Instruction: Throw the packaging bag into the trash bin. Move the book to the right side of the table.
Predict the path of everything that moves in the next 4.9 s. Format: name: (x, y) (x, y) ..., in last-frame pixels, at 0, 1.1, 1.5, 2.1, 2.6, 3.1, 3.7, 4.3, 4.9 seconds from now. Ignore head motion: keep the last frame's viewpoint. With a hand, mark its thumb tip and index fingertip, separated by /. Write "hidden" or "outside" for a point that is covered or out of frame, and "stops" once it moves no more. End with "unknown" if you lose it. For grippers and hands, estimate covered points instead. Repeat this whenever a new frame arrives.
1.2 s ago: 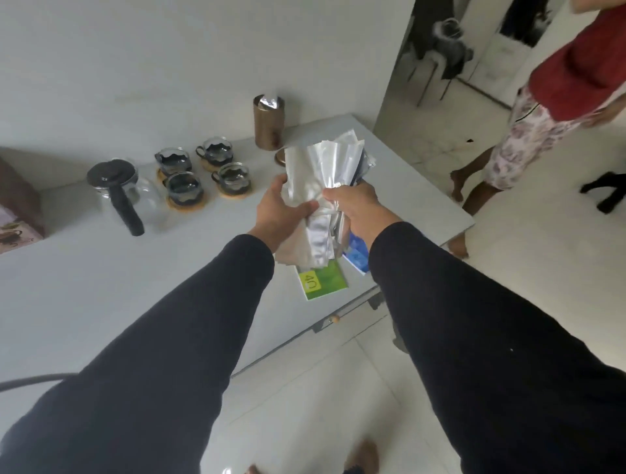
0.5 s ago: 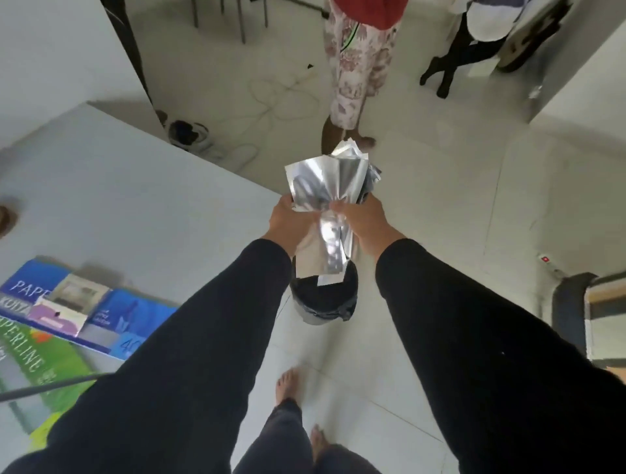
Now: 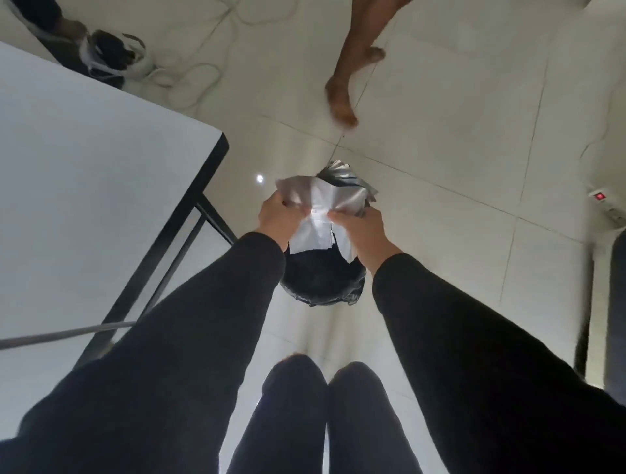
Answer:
crumpled silver foil packaging bags: (323, 209) (316, 284) (316, 284) hidden hidden hidden hidden hidden hidden
green receipt book: (0, 0) (0, 0) (0, 0) (0, 0) outside (71, 472) (67, 352) (64, 255) (52, 249)
left hand: (305, 208)/(297, 205) outside unknown
right hand: (330, 220)/(337, 217) outside unknown

